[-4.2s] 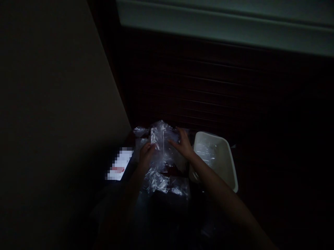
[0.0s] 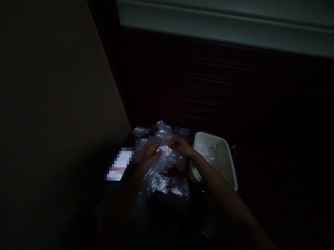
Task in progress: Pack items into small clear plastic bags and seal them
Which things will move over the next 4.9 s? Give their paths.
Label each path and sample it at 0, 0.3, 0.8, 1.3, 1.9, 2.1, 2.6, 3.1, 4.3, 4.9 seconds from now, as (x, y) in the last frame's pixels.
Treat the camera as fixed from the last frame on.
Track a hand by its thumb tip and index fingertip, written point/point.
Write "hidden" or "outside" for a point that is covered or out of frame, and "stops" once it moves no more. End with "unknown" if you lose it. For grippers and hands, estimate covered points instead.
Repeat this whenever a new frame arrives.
small clear plastic bag: (165, 151) (165, 150) (167, 149) (166, 148) (168, 148) (166, 150) (165, 153) (165, 157) (176, 138) (206, 149)
left hand: (163, 151)/(160, 146) (162, 151)/(160, 150) (161, 150)/(160, 150) (158, 149)/(158, 150) (162, 152)/(163, 153) (162, 151)/(163, 153) (160, 149)/(161, 149) (162, 151)/(162, 150) (158, 152)/(158, 150) (158, 151)/(158, 150)
right hand: (168, 146)/(169, 146) (168, 145)/(167, 141) (171, 139)/(172, 140) (170, 139)/(170, 139) (171, 138)/(171, 138) (167, 145)/(167, 144) (165, 156)/(163, 153) (165, 151)/(165, 148) (181, 130)/(182, 132) (206, 137)/(208, 138)

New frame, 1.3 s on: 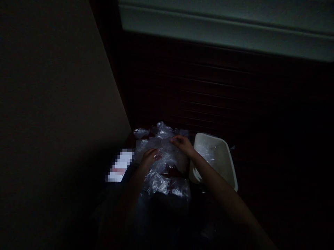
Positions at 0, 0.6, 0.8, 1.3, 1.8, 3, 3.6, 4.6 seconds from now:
small clear plastic bag: (167, 149) (168, 149) (167, 151) (166, 154) (166, 158) (175, 140) (207, 151) (204, 152)
right hand: (170, 140)/(171, 141) (172, 139)/(171, 139) (168, 146)/(167, 145) (165, 157)/(164, 154) (165, 152)/(165, 149) (181, 132)/(182, 133) (206, 138)/(207, 139) (203, 145)/(201, 141)

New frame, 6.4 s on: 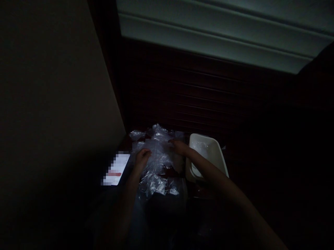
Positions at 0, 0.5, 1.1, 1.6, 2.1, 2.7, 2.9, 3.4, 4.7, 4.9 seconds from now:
small clear plastic bag: (159, 149) (158, 150) (159, 151) (161, 149) (167, 151) (165, 156) (164, 156) (163, 158) (156, 146) (155, 139)
left hand: (151, 152)/(151, 152) (151, 152)/(151, 153) (152, 153)/(151, 153) (152, 152)/(152, 153) (156, 149)/(158, 149) (158, 150)/(160, 147) (160, 152)/(161, 148) (159, 151)/(158, 152) (141, 145)/(151, 145) (144, 143)/(153, 142)
right hand: (170, 148)/(167, 143) (169, 157)/(164, 150) (170, 154)/(165, 154) (170, 141)/(167, 141) (178, 141)/(177, 139) (170, 149)/(168, 151) (168, 152)/(164, 153) (166, 152)/(163, 151) (166, 144)/(167, 146) (169, 139)/(170, 140)

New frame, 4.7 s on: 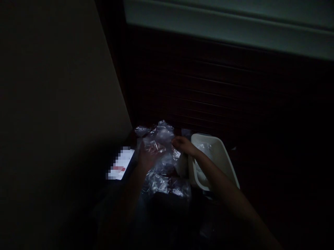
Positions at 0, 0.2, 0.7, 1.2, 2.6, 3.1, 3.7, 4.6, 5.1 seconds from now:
small clear plastic bag: (160, 144) (159, 136) (157, 138) (159, 140) (159, 142) (161, 142) (161, 142) (164, 147) (163, 147)
left hand: (145, 142)/(156, 142) (148, 140)/(157, 139) (152, 142)/(154, 140) (149, 142)/(150, 138) (153, 144)/(155, 139) (151, 143)/(152, 140) stops
right hand: (171, 142)/(172, 144) (174, 137)/(175, 138) (172, 137)/(172, 141) (173, 140)/(172, 139) (172, 140)/(171, 140) (173, 139)/(172, 139) (174, 139)/(172, 137) (177, 139)/(174, 139) (175, 136)/(173, 138)

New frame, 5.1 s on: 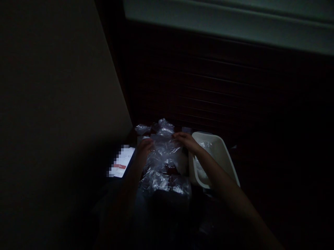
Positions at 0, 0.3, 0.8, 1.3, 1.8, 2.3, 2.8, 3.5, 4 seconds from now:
right hand: (175, 134)/(173, 136) (174, 139)/(174, 132) (172, 144)/(173, 139) (173, 140)/(173, 136) (171, 143)/(171, 141) (173, 140)/(173, 138) (172, 142)/(172, 139) (174, 139)/(173, 139) (177, 138)/(174, 139)

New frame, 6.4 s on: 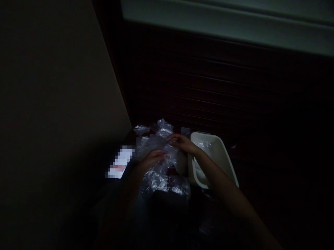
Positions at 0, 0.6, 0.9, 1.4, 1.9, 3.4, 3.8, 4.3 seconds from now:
left hand: (166, 155)/(167, 155) (161, 147)/(161, 145) (162, 147)/(162, 145) (162, 148)/(162, 147) (163, 150)/(163, 147) (161, 149)/(159, 143) stops
right hand: (170, 143)/(168, 139) (167, 145)/(166, 140) (166, 147)/(170, 148) (167, 148)/(167, 147) (167, 154)/(166, 152) (170, 146)/(166, 145) (168, 144)/(167, 141) (168, 145)/(170, 144)

